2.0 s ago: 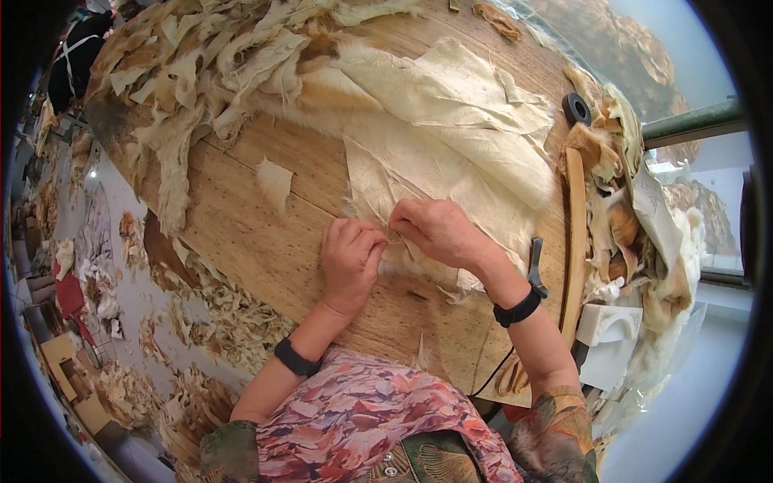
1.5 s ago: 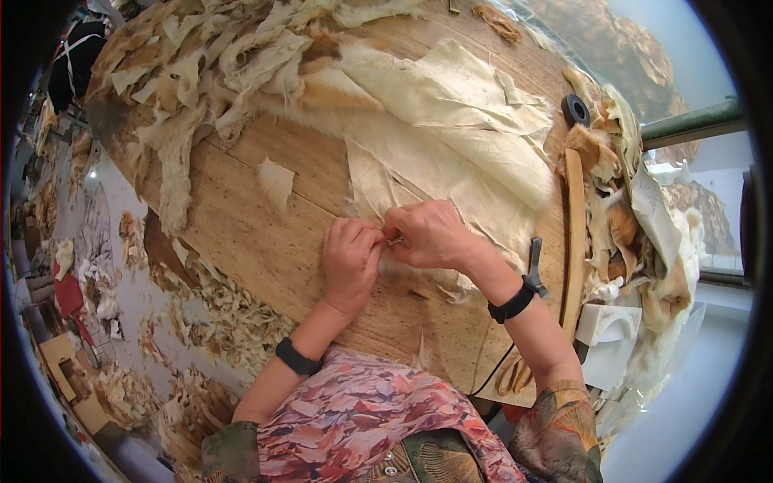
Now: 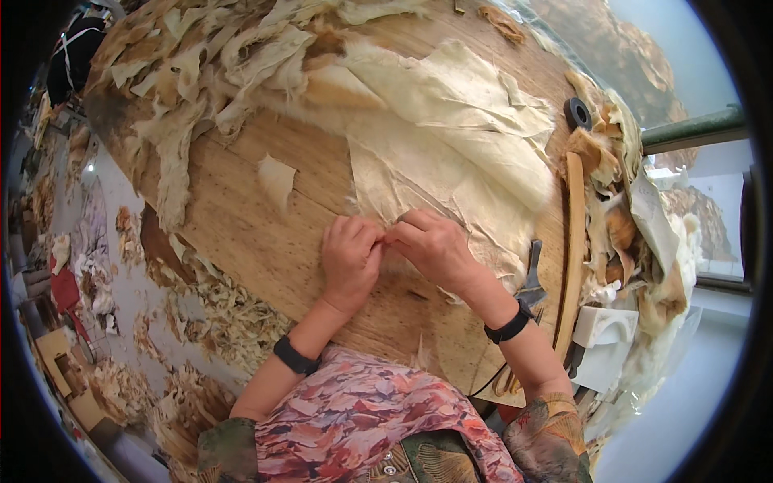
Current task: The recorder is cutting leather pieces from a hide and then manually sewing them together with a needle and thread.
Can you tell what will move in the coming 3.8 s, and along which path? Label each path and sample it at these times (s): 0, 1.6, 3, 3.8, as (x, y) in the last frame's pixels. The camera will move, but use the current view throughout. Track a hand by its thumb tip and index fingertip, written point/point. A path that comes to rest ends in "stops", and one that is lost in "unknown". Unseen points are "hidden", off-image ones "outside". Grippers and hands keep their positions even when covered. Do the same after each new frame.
sewing needle with thread: (383, 242) (394, 230) (384, 235) (382, 240)
right hand: (395, 245)/(395, 237) (406, 226)/(408, 222) (392, 250)/(383, 217) (395, 245)/(393, 235)

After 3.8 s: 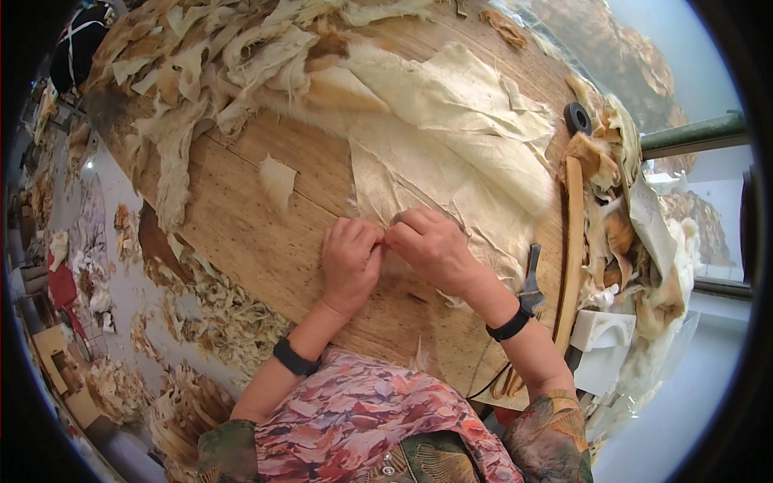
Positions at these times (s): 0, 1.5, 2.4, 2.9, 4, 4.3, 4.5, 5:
sewing needle with thread: (383, 243) (397, 233) (390, 239) (385, 240) (395, 236) (396, 235) (393, 235) (391, 242)
right hand: (396, 248)/(395, 238) (408, 226)/(407, 224) (396, 247)/(389, 222) (397, 253)/(391, 233) (409, 230)/(406, 226) (407, 230)/(406, 225) (403, 231)/(408, 227) (395, 248)/(406, 233)

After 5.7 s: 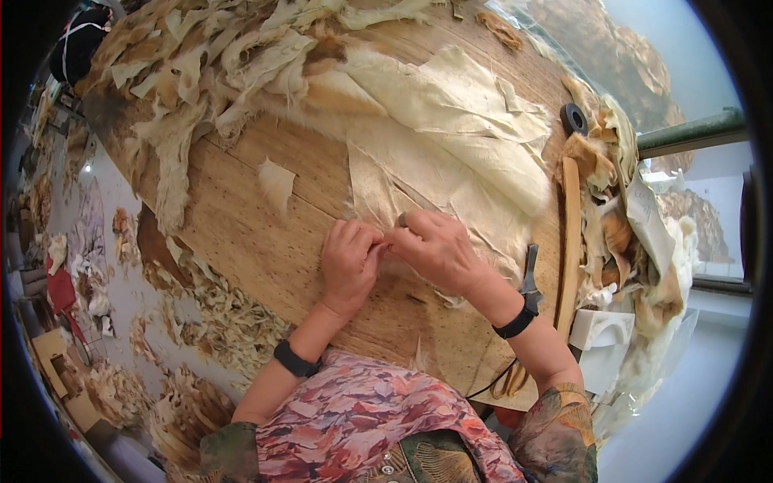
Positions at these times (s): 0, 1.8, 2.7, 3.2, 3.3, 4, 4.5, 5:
left hand: (383, 247)/(378, 243) (290, 370)/(299, 365) (223, 384)/(230, 377) (226, 397)/(232, 392) (229, 400)/(235, 394) (275, 383)/(273, 376) (356, 292)/(361, 284) (374, 279)/(389, 259)
right hand: (398, 250)/(391, 232) (437, 425)/(422, 416) (378, 447)/(371, 436) (394, 472)/(389, 463) (406, 470)/(401, 461) (494, 386)/(493, 380) (458, 184)/(454, 182) (460, 195)/(458, 189)

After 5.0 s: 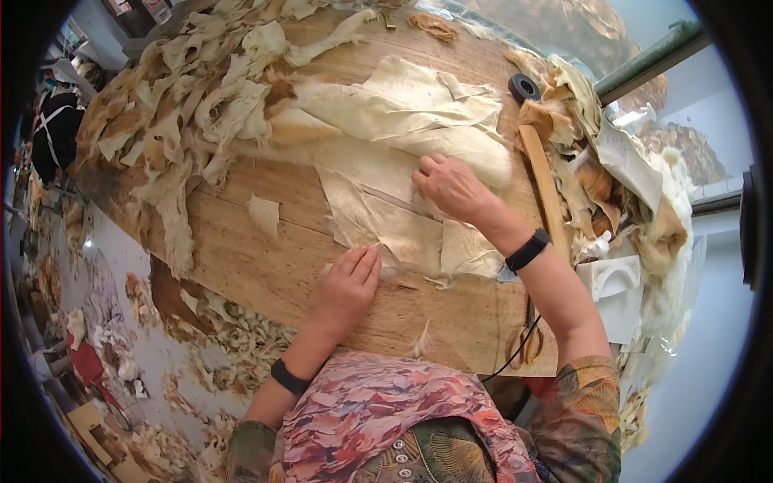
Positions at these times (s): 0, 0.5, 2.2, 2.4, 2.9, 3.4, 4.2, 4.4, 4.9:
sewing needle with thread: hidden (468, 206) (392, 250) (404, 240) (401, 243) (390, 253) (385, 252) (388, 250) (391, 245)
left hand: (367, 279)/(376, 259) (368, 279)/(376, 259) (383, 247)/(385, 244) stops
right hand: (428, 187)/(424, 182) (475, 197)/(468, 202) (398, 255)/(402, 252) (412, 245)/(412, 242) (407, 246)/(408, 243) (393, 257)/(405, 247) (389, 257)/(396, 219) (390, 256)/(401, 239) (392, 252)/(390, 225)

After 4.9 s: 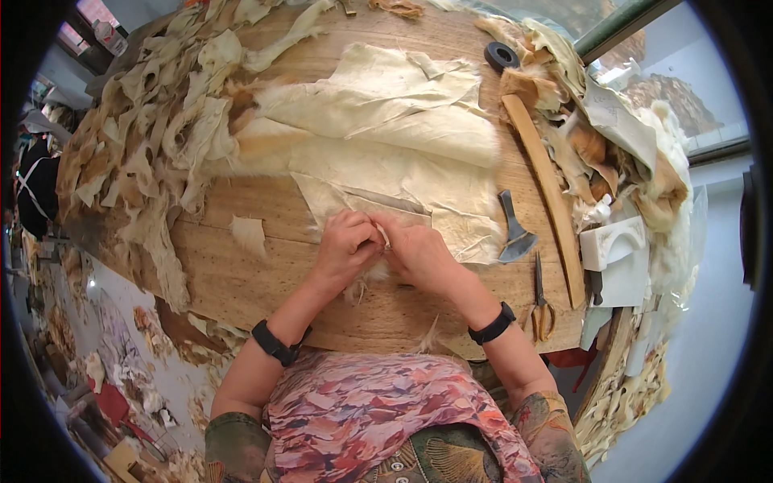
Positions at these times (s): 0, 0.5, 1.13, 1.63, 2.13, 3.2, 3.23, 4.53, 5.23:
sewing needle with thread: (384, 243) (376, 245) (377, 247) (393, 229) (389, 246) (383, 250) (383, 250) (374, 239) (419, 221)
right hand: (386, 250)/(380, 222) (388, 253)/(386, 245) (391, 260)/(386, 253) (399, 232)/(402, 227) (404, 247)/(401, 241) (387, 256)/(396, 245) (385, 257)/(394, 245) (383, 242)/(386, 238) (425, 224)/(417, 223)

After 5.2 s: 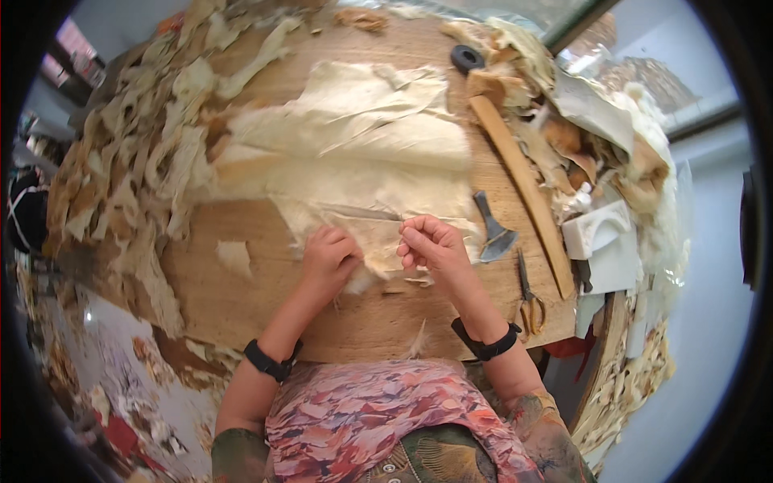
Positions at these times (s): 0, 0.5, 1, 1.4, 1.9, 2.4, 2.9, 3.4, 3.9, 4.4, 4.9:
sewing needle with thread: (400, 231) (413, 295) (440, 339) (488, 338) (429, 361) (480, 351) (513, 369) hidden hidden hidden hidden
small wispy fur scrap: (418, 341) (418, 341) (418, 341) (423, 348) (434, 384) (473, 362) hidden hidden hidden hidden hidden
left hand: (357, 261)/(357, 257) (410, 311)/(423, 296) (415, 333)/(418, 331) (397, 327)/(399, 325) (434, 346)/(437, 345) (461, 365)/(467, 362) (458, 366)/(462, 364) (462, 368)/(468, 370) (435, 357)/(439, 355) (447, 364)/(447, 356) (482, 381)/(489, 363)
right hand: (406, 233)/(399, 232) (411, 300)/(401, 303) (442, 341)/(437, 343) (491, 341)/(484, 342) (436, 381)/(431, 373) (480, 359)/(475, 356) (521, 371)/(515, 374) (537, 335)/(547, 325) (546, 355)/(538, 356) (535, 325)/(539, 319) (513, 375)/(497, 380)

